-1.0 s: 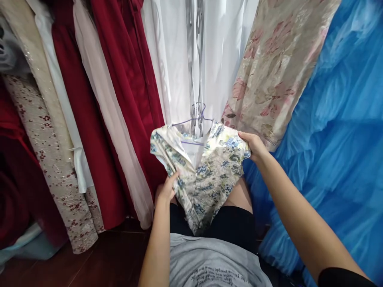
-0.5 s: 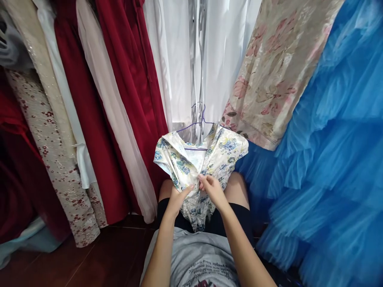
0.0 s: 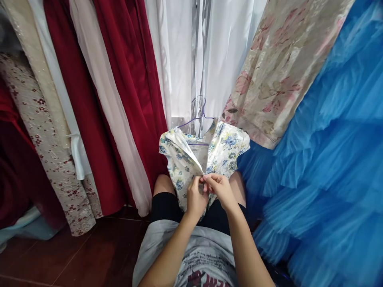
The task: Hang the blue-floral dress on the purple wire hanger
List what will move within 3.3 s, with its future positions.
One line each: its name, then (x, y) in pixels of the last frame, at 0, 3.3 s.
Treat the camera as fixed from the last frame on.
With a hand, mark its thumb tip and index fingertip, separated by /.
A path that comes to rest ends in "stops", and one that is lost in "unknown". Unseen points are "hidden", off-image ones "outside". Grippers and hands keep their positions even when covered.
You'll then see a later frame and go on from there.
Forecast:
blue-floral dress: (203, 166) (187, 164)
right hand: (203, 178)/(203, 186) (212, 146)/(214, 151)

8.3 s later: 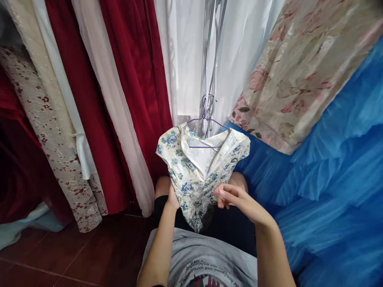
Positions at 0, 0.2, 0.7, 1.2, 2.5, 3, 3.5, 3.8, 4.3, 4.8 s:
blue-floral dress: (200, 182) (198, 172) (192, 163) (195, 160) (202, 158) (209, 140) (211, 149) (207, 158) (201, 145) (209, 152)
left hand: (175, 177)/(188, 183) (183, 177)/(197, 179) (198, 186)/(197, 182) (192, 187)/(178, 180) (201, 195)/(203, 196) unknown
right hand: (219, 191)/(215, 198) (208, 176)/(212, 184) (206, 170)/(210, 181) (214, 175)/(211, 189) (215, 122)/(210, 127) (212, 124)/(209, 131) (213, 127)/(209, 133) (213, 126)/(211, 133) (213, 122)/(212, 133) (231, 154)/(227, 161)

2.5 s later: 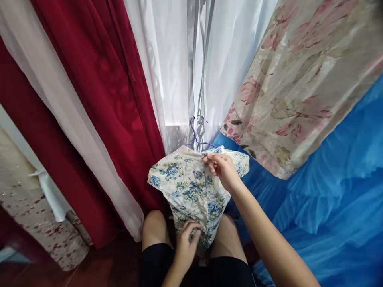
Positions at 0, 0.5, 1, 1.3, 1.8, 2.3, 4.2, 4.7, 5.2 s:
blue-floral dress: (196, 191) (202, 177) (205, 190) (202, 204) (194, 191) (203, 192) (205, 189) (216, 209) (213, 231)
right hand: (208, 157)/(203, 162) (205, 155)/(202, 163) (207, 161)/(202, 167) (206, 161)/(204, 168) (206, 161)/(206, 172) (228, 193)/(224, 198) (201, 202)/(205, 210) (227, 207)/(229, 212) (239, 209)/(240, 218)

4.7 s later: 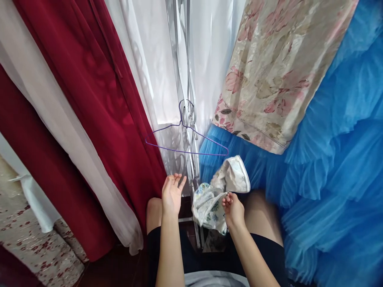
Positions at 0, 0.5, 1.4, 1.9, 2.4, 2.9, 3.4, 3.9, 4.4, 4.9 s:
blue-floral dress: (217, 195) (216, 217) (218, 252) (244, 213) (218, 178) (196, 192) (193, 177) (195, 183) (196, 174) (147, 218)
purple wire hanger: (186, 137) (186, 137) (186, 137) (186, 137) (186, 137) (186, 137) (186, 137) (186, 137) (182, 120) (162, 159)
left hand: (170, 177)/(173, 179) (207, 229)/(200, 228) (201, 220)/(216, 225) (189, 214)/(186, 221) (197, 163)/(192, 174) (162, 169)/(159, 173) (147, 138)/(148, 133) (157, 139)/(151, 145) (156, 140)/(157, 132) unknown
right hand: (227, 191)/(229, 196) (239, 186)/(241, 196) (229, 246)/(228, 252) (258, 178)/(259, 178) (226, 125)/(229, 129) (211, 139)/(211, 140) (212, 140)/(209, 143) (226, 140)/(218, 149) (234, 118)/(227, 130) (205, 180)/(204, 142)

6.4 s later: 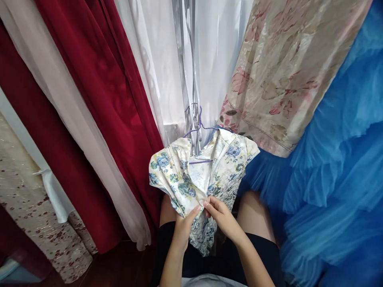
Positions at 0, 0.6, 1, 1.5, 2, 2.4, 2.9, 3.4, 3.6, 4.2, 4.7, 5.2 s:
blue-floral dress: (202, 187) (207, 186) (204, 179) (205, 183) (200, 174) (209, 178) (204, 180) (215, 180) (222, 185) (218, 213) (249, 247) (208, 193)
left hand: (199, 206)/(191, 193) (211, 206)/(209, 206) (213, 223)/(221, 222) (198, 146)/(202, 144) (176, 139)/(178, 140) (152, 157)/(155, 159) (151, 160)/(153, 160) (184, 178)/(187, 177) (197, 182)/(200, 180) (216, 185)/(219, 187) (226, 240)/(212, 251) (171, 198)/(174, 194)
right hand: (204, 201)/(208, 212) (210, 205)/(212, 212) (213, 150)/(212, 154) (208, 147)/(210, 152) (202, 163)/(205, 168) (209, 178)/(211, 184) (216, 180)/(219, 190) (224, 184)/(224, 190) (250, 190)/(251, 197) (223, 182)/(210, 190) (253, 228)/(251, 224) (223, 161)/(225, 164)

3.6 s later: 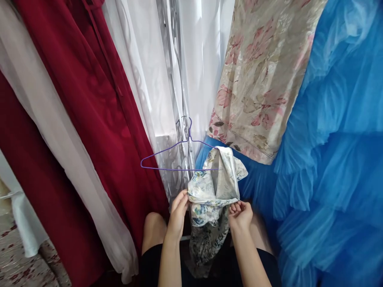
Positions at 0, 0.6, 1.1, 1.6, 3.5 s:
blue-floral dress: (214, 195) (211, 226) (243, 260) (200, 205) (194, 198)
left hand: (189, 194)/(192, 192) (208, 195)/(211, 197) (220, 255)/(207, 270) (163, 213)/(166, 209) (154, 153)/(155, 157)
right hand: (242, 198)/(243, 206) (215, 192)/(202, 202) (244, 238)/(243, 235) (214, 171)/(216, 173) (227, 148)/(217, 157)

